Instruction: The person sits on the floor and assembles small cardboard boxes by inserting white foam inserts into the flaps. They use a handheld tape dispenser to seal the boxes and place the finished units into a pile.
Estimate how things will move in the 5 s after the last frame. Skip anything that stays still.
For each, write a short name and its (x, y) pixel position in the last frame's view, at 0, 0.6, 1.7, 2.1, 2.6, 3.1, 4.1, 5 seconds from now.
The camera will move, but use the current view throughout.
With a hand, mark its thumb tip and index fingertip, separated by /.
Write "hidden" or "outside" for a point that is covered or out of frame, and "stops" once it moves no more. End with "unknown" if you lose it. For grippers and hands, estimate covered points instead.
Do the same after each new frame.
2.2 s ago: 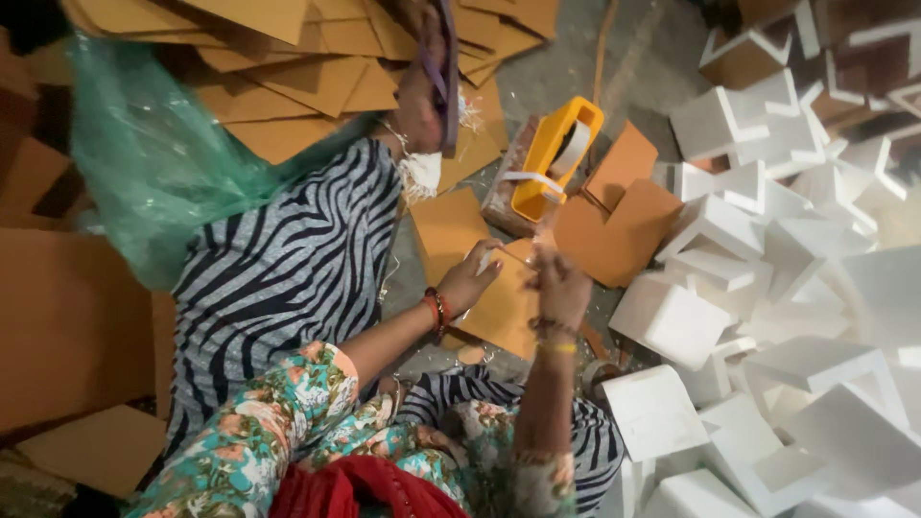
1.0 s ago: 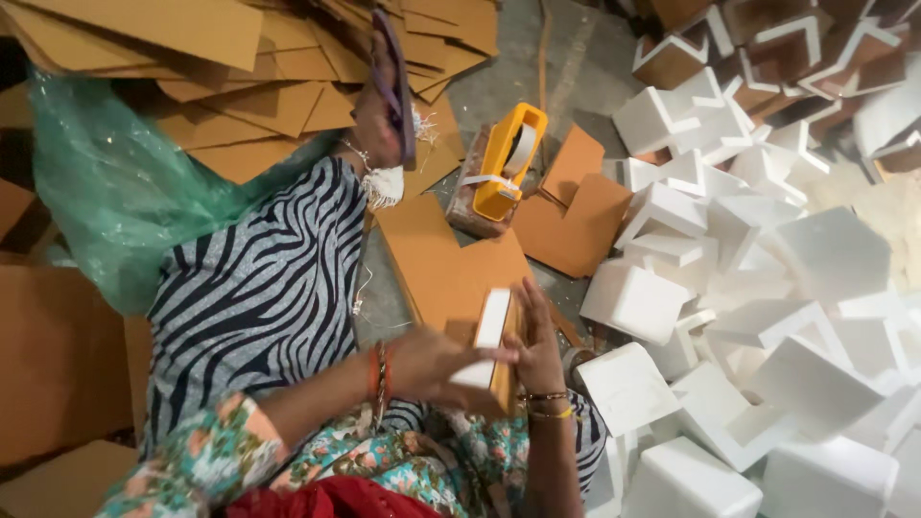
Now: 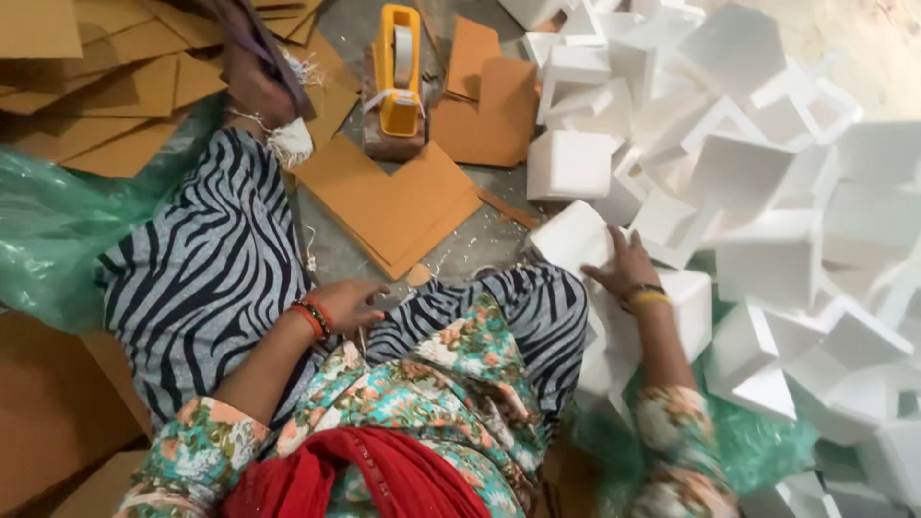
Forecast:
white foam corner piece: (574, 240) (509, 246) (434, 293) (513, 277) hidden hidden hidden hidden
white foam corner piece: (676, 314) (676, 314) (654, 340) (644, 375) (574, 179) (390, 207) (396, 210) (397, 249)
yellow-brown L-shaped cardboard sheet: (391, 207) (391, 207) (391, 207) (391, 207) (391, 207) (363, 186) (387, 181) hidden
orange L-shaped cardboard sheet: (486, 122) (486, 122) (486, 122) (486, 122) (486, 122) (486, 122) (519, 103) (430, 182)
left hand: (381, 316)/(385, 289) (386, 320)/(387, 297) (430, 301)/(445, 283) (483, 313)/(501, 288) (484, 292)/(493, 283) (331, 195)/(325, 177) (386, 209)/(388, 164) (391, 203)/(390, 186)
right hand: (583, 265)/(615, 221) (542, 253)/(547, 238) (682, 395)/(692, 340) (672, 398)/(697, 378) (619, 230)/(640, 209) (417, 188)/(424, 144) (506, 168)/(502, 114) (492, 181)/(500, 132)

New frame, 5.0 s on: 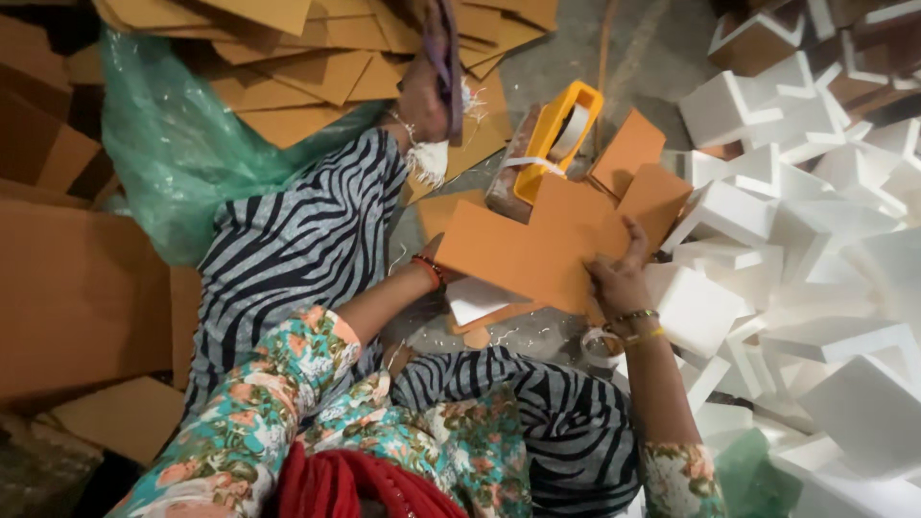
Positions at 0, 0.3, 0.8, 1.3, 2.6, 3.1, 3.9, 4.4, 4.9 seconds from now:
white foam corner piece: (478, 296) (464, 301) (499, 257) (504, 268) (490, 247) (499, 241) (505, 235) (506, 237) (495, 228)
orange L-shaped cardboard sheet: (544, 252) (486, 267) (472, 273) (490, 292) (485, 273) (484, 272) (488, 267) (488, 268) (499, 248)
left hand: (483, 253)/(487, 238) (481, 254)/(488, 234) (474, 249)/(486, 228) (497, 261)/(501, 223) (457, 253)/(468, 202) (471, 239)/(492, 211) (474, 236)/(495, 207) (476, 241)/(498, 218) (461, 225)/(466, 200)
right hand: (591, 268)/(613, 228) (532, 318)/(520, 261) (479, 322)/(458, 286) (458, 335)/(459, 287) (508, 276)/(527, 260) (556, 204)/(550, 209) (505, 262)/(523, 256) (533, 225)/(533, 233) (537, 252)/(534, 236)

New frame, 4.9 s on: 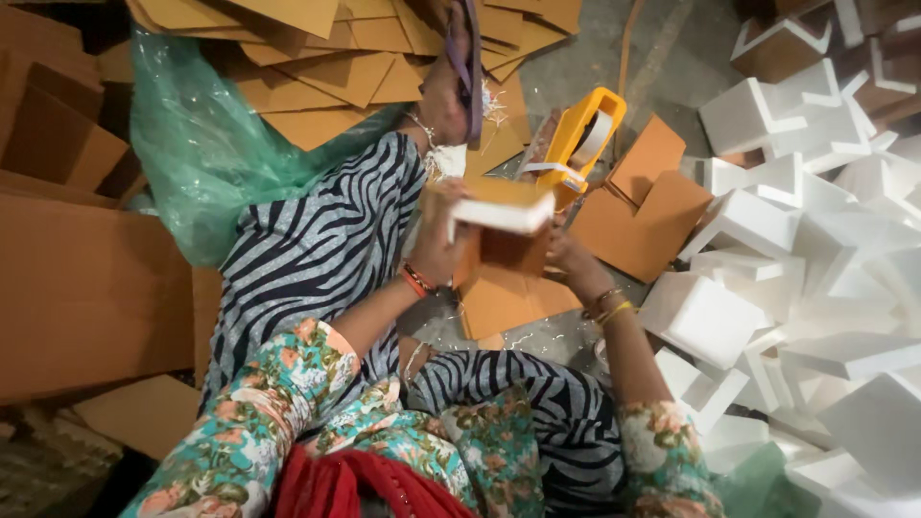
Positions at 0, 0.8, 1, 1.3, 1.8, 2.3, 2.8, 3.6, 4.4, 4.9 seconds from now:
white foam corner piece: (501, 227) (501, 247) (505, 246) (509, 240) (513, 241) (516, 256) (479, 213) (508, 247) (508, 247) (514, 254)
yellow-brown L-shaped cardboard sheet: (504, 194) hidden hidden hidden hidden hidden (532, 209) hidden hidden hidden
orange L-shaped cardboard sheet: (504, 253) (477, 283) (477, 283) (474, 280) (485, 281) (490, 288) (486, 230) (476, 281) (475, 287) (482, 290)
left hand: (462, 226)/(467, 200) (498, 245)/(505, 225) (498, 247)/(507, 226) (501, 240)/(508, 221) (508, 248)/(515, 222) (503, 253)/(525, 242) (459, 200)/(451, 169) (504, 257)/(518, 228) (497, 252)/(515, 229) (496, 251)/(519, 234)
right hand: (548, 253)/(544, 234) (584, 191)/(577, 189) (576, 170)/(570, 169) (530, 259)/(522, 270) (510, 244)/(518, 204) (528, 241)/(522, 241) (527, 244)/(535, 216) (609, 186)/(594, 195) (529, 264)/(521, 275) (529, 226)/(528, 210)

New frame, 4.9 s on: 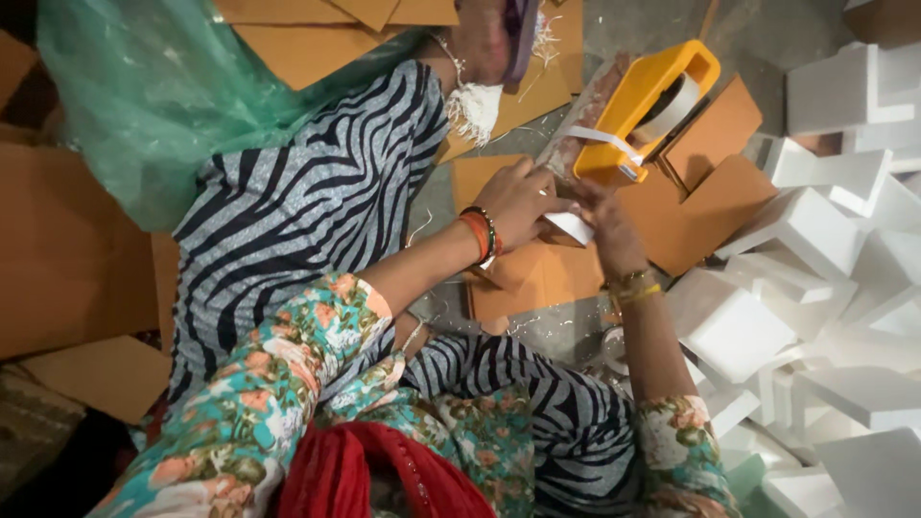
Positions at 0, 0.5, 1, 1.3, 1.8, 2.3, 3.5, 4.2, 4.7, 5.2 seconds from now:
white foam corner piece: (561, 229) (554, 255) (556, 201) (553, 204) (552, 242) (567, 229) (558, 255) (572, 279) hidden hidden
white foam corner piece: (727, 324) (727, 324) (727, 324) (727, 324) (727, 324) (727, 324) (727, 324) (727, 324) (727, 324) (726, 293)
yellow-brown L-shaped cardboard sheet: hidden hidden (568, 242) (582, 210) (567, 253) (579, 238) (562, 274) (574, 318) hidden hidden
orange L-shaped cardboard sheet: (522, 262) (523, 270) (545, 195) hidden hidden hidden hidden hidden hidden hidden
left hand: (545, 225)/(574, 209) (544, 239)/(576, 243) (569, 176)/(538, 122) (582, 231)/(557, 126) (561, 217)/(565, 184) (579, 204)/(583, 181) (572, 232)/(577, 194) (553, 328)/(609, 267) (507, 213)/(509, 203) (508, 240)/(511, 232)
right hand: (581, 202)/(580, 185) (570, 234)/(565, 223) (633, 229)/(654, 191) (609, 224)/(623, 194) (638, 142)/(639, 143) (582, 230)/(617, 204) (596, 185)/(607, 197) (605, 240)/(593, 226) outside (752, 297)/(790, 303)

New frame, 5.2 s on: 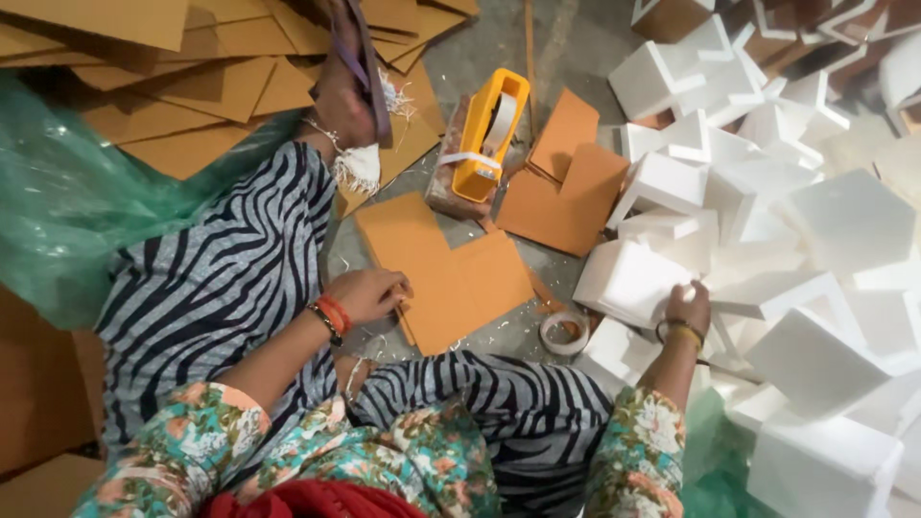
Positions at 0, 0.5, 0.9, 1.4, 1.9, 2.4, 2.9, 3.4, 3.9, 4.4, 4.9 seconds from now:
white foam corner piece: (633, 283) (574, 280) (468, 280) (459, 314) (447, 308) (446, 304) stops
yellow-brown L-shaped cardboard sheet: (446, 279) (435, 302) (408, 300) (422, 272) (427, 261) (430, 258) (423, 265) hidden hidden hidden hidden
orange L-shaped cardboard sheet: (564, 204) (564, 204) (564, 204) (564, 204) (562, 221) (567, 224) (563, 219) (582, 191) (473, 234) (471, 235) (530, 238)
left hand: (402, 297)/(404, 289) (397, 288)/(386, 259) (395, 288)/(388, 232) (420, 258)/(427, 237) (427, 294)/(439, 256) (426, 292)/(436, 253) (427, 293)/(432, 256) (430, 292)/(433, 257) (428, 284)/(439, 258) (426, 288)/(437, 260) (431, 285)/(427, 260)
right hand: (651, 282)/(684, 278) (594, 281)/(599, 263) (491, 308)/(517, 299) (473, 331)/(505, 326) (533, 255)/(555, 208) (562, 231)/(574, 198) (541, 270)/(545, 223) (574, 215)/(629, 175) (468, 299)/(482, 248) (449, 266)/(481, 229) (587, 257)/(616, 228)

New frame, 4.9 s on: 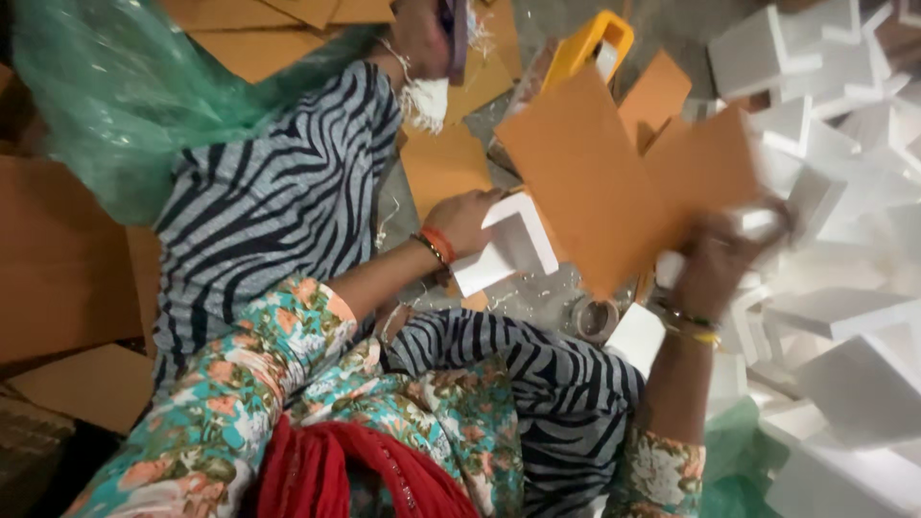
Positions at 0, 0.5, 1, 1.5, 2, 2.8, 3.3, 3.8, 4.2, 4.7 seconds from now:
white foam corner piece: (505, 245) (524, 225) (533, 229) (519, 229) (532, 242) (514, 207) (516, 196) (517, 191) (523, 191) (516, 228)
orange L-shaped cardboard sheet: (626, 187) (483, 227) (525, 252) (504, 267) (524, 261) (492, 247) (494, 236) (494, 235) (501, 232) (497, 257)
left hand: (497, 224)/(497, 198) (501, 223)/(512, 192) (510, 215)/(524, 191) (502, 235)/(516, 195) (493, 239)/(529, 198) (510, 208)/(504, 145) (513, 198)/(511, 173) (511, 206)/(513, 170) (487, 193)/(519, 171) (492, 215)/(521, 205)
right hand: (687, 218)/(730, 190) (495, 277)/(474, 232) (472, 304)/(496, 240) (540, 236)/(543, 237) (565, 216)/(573, 215) (530, 234)/(540, 214) (607, 129)/(599, 141) (515, 215)/(528, 215) (566, 163)/(556, 153) (548, 200)/(540, 201)

